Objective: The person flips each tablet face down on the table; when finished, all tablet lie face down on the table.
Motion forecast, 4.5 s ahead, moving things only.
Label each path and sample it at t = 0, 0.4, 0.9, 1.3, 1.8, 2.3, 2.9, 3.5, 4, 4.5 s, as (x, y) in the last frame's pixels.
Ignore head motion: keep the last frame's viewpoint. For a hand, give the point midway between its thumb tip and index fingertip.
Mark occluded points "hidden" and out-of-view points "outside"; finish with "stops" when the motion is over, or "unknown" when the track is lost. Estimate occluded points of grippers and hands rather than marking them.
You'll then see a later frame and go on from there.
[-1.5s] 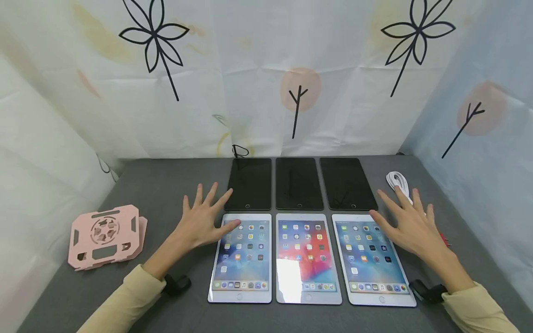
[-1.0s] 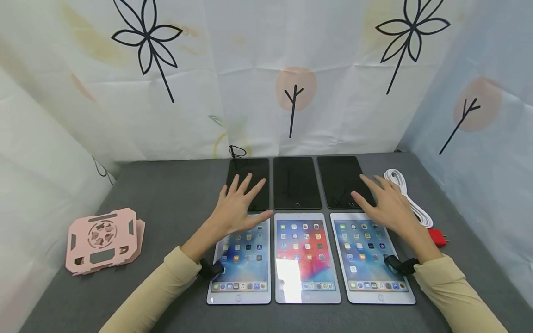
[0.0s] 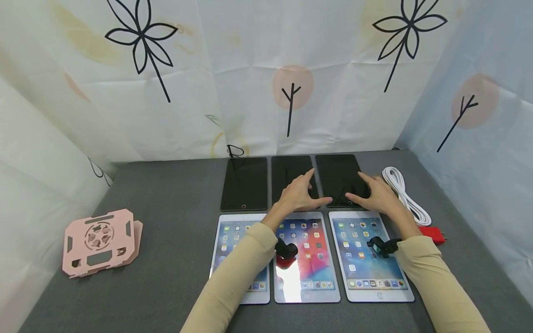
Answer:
space gray tablet with black front: (342, 179) (342, 179) (342, 179) (342, 180) (342, 179) (343, 177) (343, 171) stops
left hand: (322, 184) (326, 190) (327, 195) (328, 194) (329, 194) (328, 194) (327, 193) (334, 194) (340, 196) (340, 194)
right hand: (354, 185) (358, 191) (360, 194) (359, 194) (359, 194) (357, 191) (354, 182) (355, 177) stops

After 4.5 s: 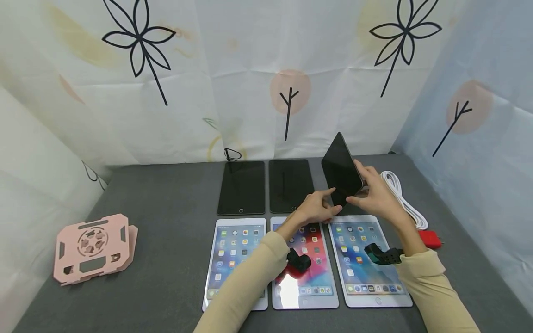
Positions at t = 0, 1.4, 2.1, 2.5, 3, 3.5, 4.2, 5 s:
space gray tablet with black front: (342, 171) (330, 172) (324, 173) (321, 174) (324, 177) (332, 181) (338, 183) (340, 182)
left hand: (338, 197) (335, 172) (326, 173) (319, 176) (315, 182) (319, 191) (324, 195) (326, 197)
right hand: (351, 180) (331, 205) (331, 200) (332, 201) (337, 200) (349, 202) (359, 201) (360, 200)

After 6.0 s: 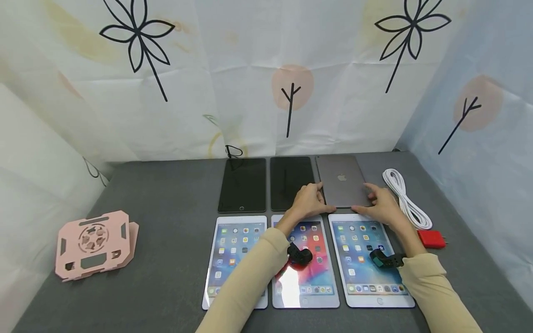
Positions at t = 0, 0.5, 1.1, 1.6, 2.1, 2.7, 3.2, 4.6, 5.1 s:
space gray tablet with black front: (293, 182) (293, 182) (293, 182) (293, 182) (293, 183) (292, 183) (294, 179) (311, 173) (317, 171)
left hand: (328, 195) (323, 198) (282, 194) (276, 194) (277, 195) (277, 196) (278, 196) (297, 195) (304, 195)
right hand: (359, 197) (333, 195) (315, 197) (313, 199) (312, 201) (312, 200) (310, 191) (323, 184) (329, 181)

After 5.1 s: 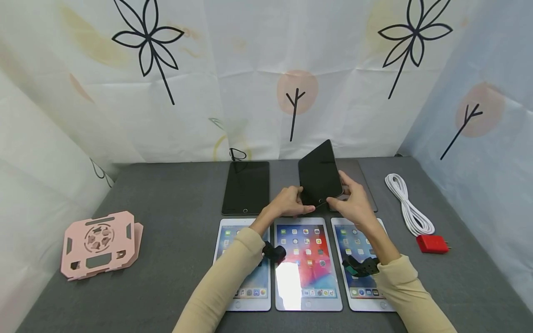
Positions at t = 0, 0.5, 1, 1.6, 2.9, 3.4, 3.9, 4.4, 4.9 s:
space gray tablet with black front: (321, 174) (324, 171) (325, 171) (321, 170) (305, 171) (300, 174) (299, 178) (303, 179) (298, 183)
left hand: (307, 198) (314, 198) (318, 198) (315, 173) (305, 174) (292, 176) (280, 182) (283, 190) (281, 196)
right hand: (332, 184) (335, 180) (335, 179) (327, 179) (310, 198) (311, 200) (315, 195) (320, 192) (315, 199)

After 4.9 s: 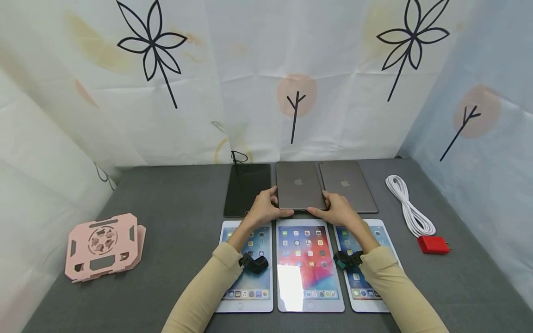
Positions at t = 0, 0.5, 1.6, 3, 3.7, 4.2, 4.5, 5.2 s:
space gray tablet with black front: (248, 189) (248, 189) (248, 189) (248, 189) (249, 188) (249, 187) (249, 185) (263, 180)
left hand: (283, 198) (282, 200) (282, 202) (229, 201) (232, 202) (230, 199) (231, 197) (245, 195)
right hand: (316, 200) (316, 203) (306, 206) (265, 204) (263, 205) (264, 202) (265, 197) (275, 190)

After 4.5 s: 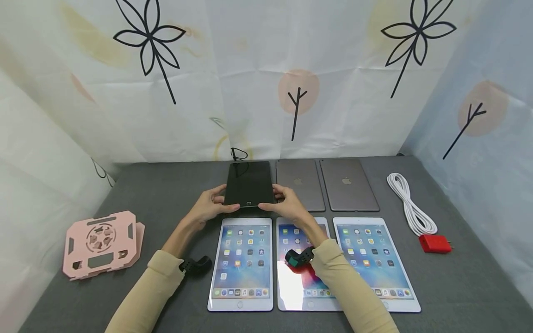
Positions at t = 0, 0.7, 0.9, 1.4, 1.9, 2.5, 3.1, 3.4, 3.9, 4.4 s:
space gray tablet with black front: (249, 183) (263, 178) (271, 176) (283, 174) (283, 172) (276, 171) (272, 170) (271, 171) (265, 170) (260, 172)
left hand: (231, 195) (245, 193) (253, 192) (268, 192) (270, 194) (270, 198) (268, 199) (264, 193) (260, 177) (254, 176)
right hand: (265, 195) (275, 188) (282, 185) (295, 179) (291, 178) (281, 177) (272, 177) (270, 177) (262, 187) (261, 198)

